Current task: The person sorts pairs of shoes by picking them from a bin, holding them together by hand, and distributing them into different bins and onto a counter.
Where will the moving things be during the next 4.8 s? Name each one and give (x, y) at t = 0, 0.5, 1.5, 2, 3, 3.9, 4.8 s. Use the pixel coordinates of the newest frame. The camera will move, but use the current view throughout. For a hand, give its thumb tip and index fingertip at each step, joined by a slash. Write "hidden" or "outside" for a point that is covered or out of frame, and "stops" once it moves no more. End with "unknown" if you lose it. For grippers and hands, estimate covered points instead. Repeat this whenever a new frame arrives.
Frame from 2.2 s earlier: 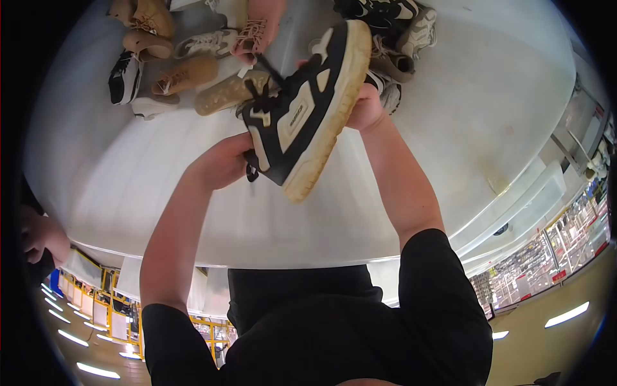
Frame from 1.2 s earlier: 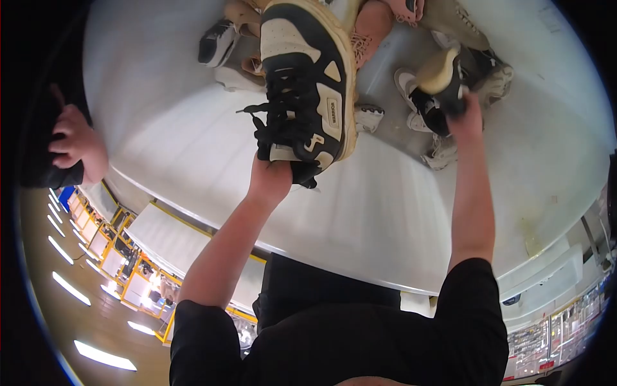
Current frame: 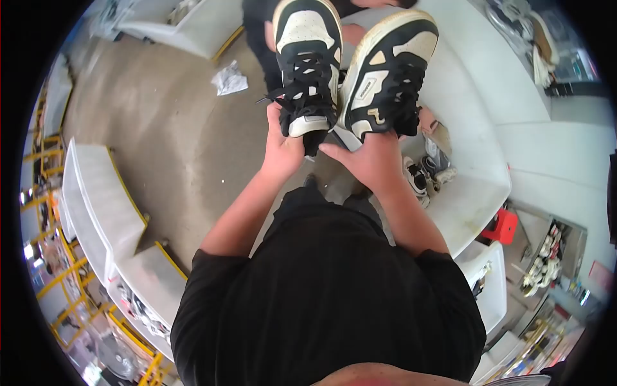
black and cream sneaker: (308, 68) (259, 138) hidden hidden hidden hidden hidden
black and cream sneaker: (388, 77) (290, 110) hidden hidden hidden hidden hidden
left hand: (303, 119)/(294, 99) (243, 193)/(229, 184) (239, 263)/(242, 265) (239, 203)/(237, 206) (361, 107)/(350, 108) (351, 110)/(346, 109) (355, 108)/(349, 109)
right hand: (327, 147)/(353, 110) (289, 150)/(293, 136) (189, 253)/(178, 247) (398, 177)/(399, 173) (427, 192)/(426, 193) (421, 145)/(427, 149) (414, 148)/(416, 146)

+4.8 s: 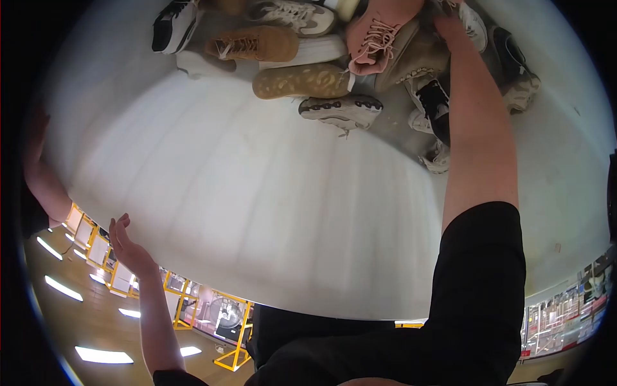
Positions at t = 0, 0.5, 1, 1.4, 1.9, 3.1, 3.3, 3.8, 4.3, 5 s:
chunky all-white sneaker: (470, 24) (460, 64) (377, 146) (315, 221) (322, 173) (186, 319) outside outside outside outside
chunky all-white sneaker: (419, 121) (419, 121) (419, 121) (419, 121) (419, 121) (391, 209) (334, 314) outside outside outside
left hand: (122, 224)/(125, 218) (125, 225)/(128, 218) (125, 224)/(124, 217) (306, 268)/(268, 204) (309, 206)/(276, 155) (178, 342)/(193, 294) outside/(157, 372) outside outside unknown
right hand: (434, 22)/(439, 15) (457, 85)/(456, 84) (371, 193)/(378, 188) (330, 269)/(330, 257) (452, 150)/(458, 142) (397, 262)/(395, 246) (320, 376)/(328, 366) outside outside unknown

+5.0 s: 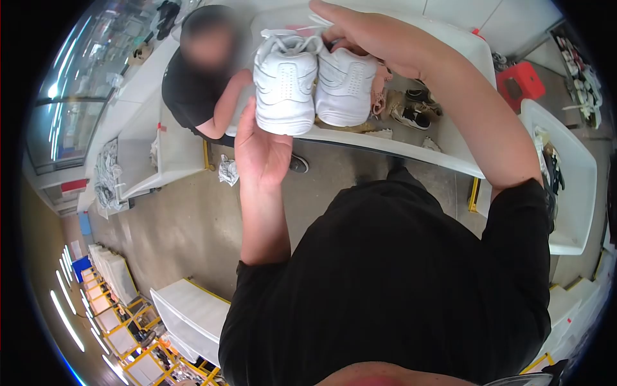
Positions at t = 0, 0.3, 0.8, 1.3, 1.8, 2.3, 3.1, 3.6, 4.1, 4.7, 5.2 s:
chunky all-white sneaker: (285, 82) (289, 78) (418, 144) (552, 175) hidden hidden hidden hidden hidden hidden hidden
chunky all-white sneaker: (345, 82) (344, 84) (432, 141) (562, 163) hidden hidden hidden hidden hidden hidden hidden
white sneaker with navy trim: (431, 145) (431, 145) (431, 145) (431, 145) (431, 145) (432, 149) (398, 125) (400, 122) (395, 116) (378, 104) (332, 90)
white sneaker with navy trim: (379, 134) (379, 134) (379, 134) (379, 134) (379, 134) (379, 134) (379, 134) (379, 134) (379, 134) (388, 124) (351, 143)
left hand: (248, 100)/(265, 79) (251, 99)/(268, 79) (380, 153)/(379, 136) (365, 137)/(363, 127) (313, 120)/(310, 120) (299, 117)/(299, 121) (301, 117)/(303, 119) (297, 121)/(299, 123) (296, 122)/(298, 124) (299, 116)/(300, 117) (328, 111)/(298, 98)
right hand: (319, 12)/(329, 36) (313, 22)/(314, 37) (438, 157)/(435, 158) (564, 187)/(561, 192) (461, 128)/(463, 125) (436, 150)/(441, 145) (409, 128)/(415, 131) (390, 143)/(398, 132) (385, 138)/(390, 128) (386, 115)/(392, 117) (353, 110)/(357, 100)

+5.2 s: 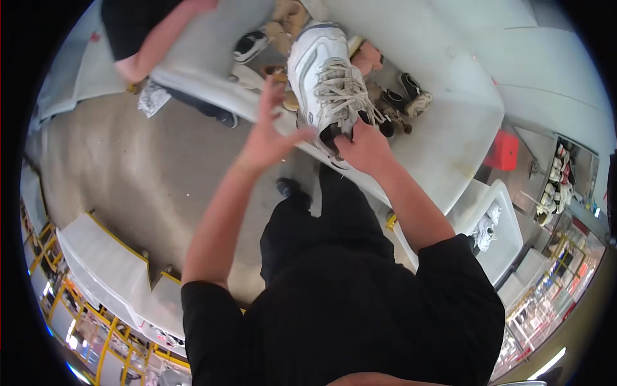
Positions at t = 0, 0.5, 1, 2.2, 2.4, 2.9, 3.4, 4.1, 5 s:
white sneaker with navy trim: (326, 87) (137, 303) (156, 350) (224, 340) outside hidden hidden hidden hidden
white sneaker with navy trim: (312, 162) (187, 265) (146, 340) (203, 323) outside hidden hidden hidden hidden
left hand: (306, 125)/(269, 80) (160, 309)/(128, 295) (172, 355)/(159, 339) (276, 310)/(278, 306) (269, 313)/(271, 309) (265, 295)/(267, 293) (193, 220)/(195, 219) (235, 86)/(217, 94) (243, 113)/(232, 100)
right hand: (341, 137)/(351, 118) (210, 299)/(193, 274) (174, 369)/(157, 354) (213, 336)/(209, 328) outside (271, 222)/(267, 209) (391, 183)/(393, 181) (392, 138)/(392, 139) (397, 79)/(403, 80)

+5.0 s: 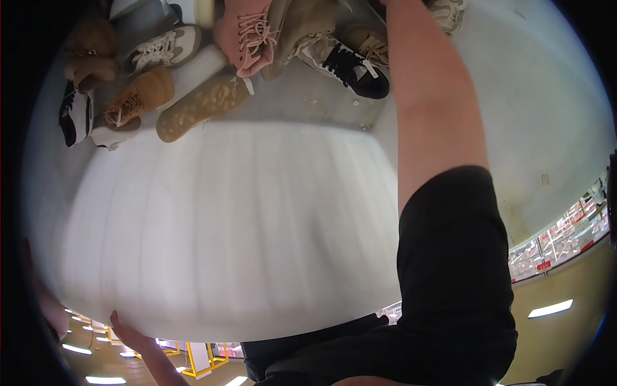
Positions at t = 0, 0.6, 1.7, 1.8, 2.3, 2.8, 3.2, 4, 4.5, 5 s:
black patterned Vans shoe: hidden (212, 193) (173, 328) (171, 323) outside hidden hidden hidden outside outside
left hand: (139, 308)/(120, 305) (111, 316)/(109, 316) (198, 369)/(167, 349) (191, 364)/(169, 345) outside unknown
right hand: outside outside/(253, 339) (228, 384)/(226, 382) outside (238, 373)/(229, 360) unknown

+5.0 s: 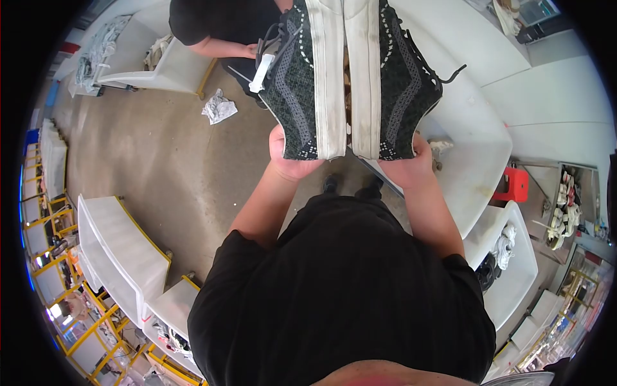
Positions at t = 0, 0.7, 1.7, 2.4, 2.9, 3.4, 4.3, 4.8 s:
black patterned Vans shoe: (304, 77) (334, 74) (297, 64) (322, 53) (311, 63) (313, 61) (291, 43) (261, 38)
black patterned Vans shoe: (390, 77) (415, 77) (369, 54) (384, 40) (384, 70) (383, 68) (358, 34) (310, 47)
left hand: (290, 117)/(324, 92) (320, 125)/(326, 79) (316, 121)/(266, 64) (330, 131)/(285, 70) (319, 109)/(278, 63) (312, 110)/(277, 55) (302, 96)/(277, 60) (310, 83)/(301, 63)
right hand: (411, 130)/(381, 109) (415, 128)/(406, 98) (370, 105)/(391, 62) (367, 111)/(369, 78) (363, 113)/(363, 79) (361, 112)/(360, 77) (366, 96)/(389, 60) (328, 118)/(353, 74)

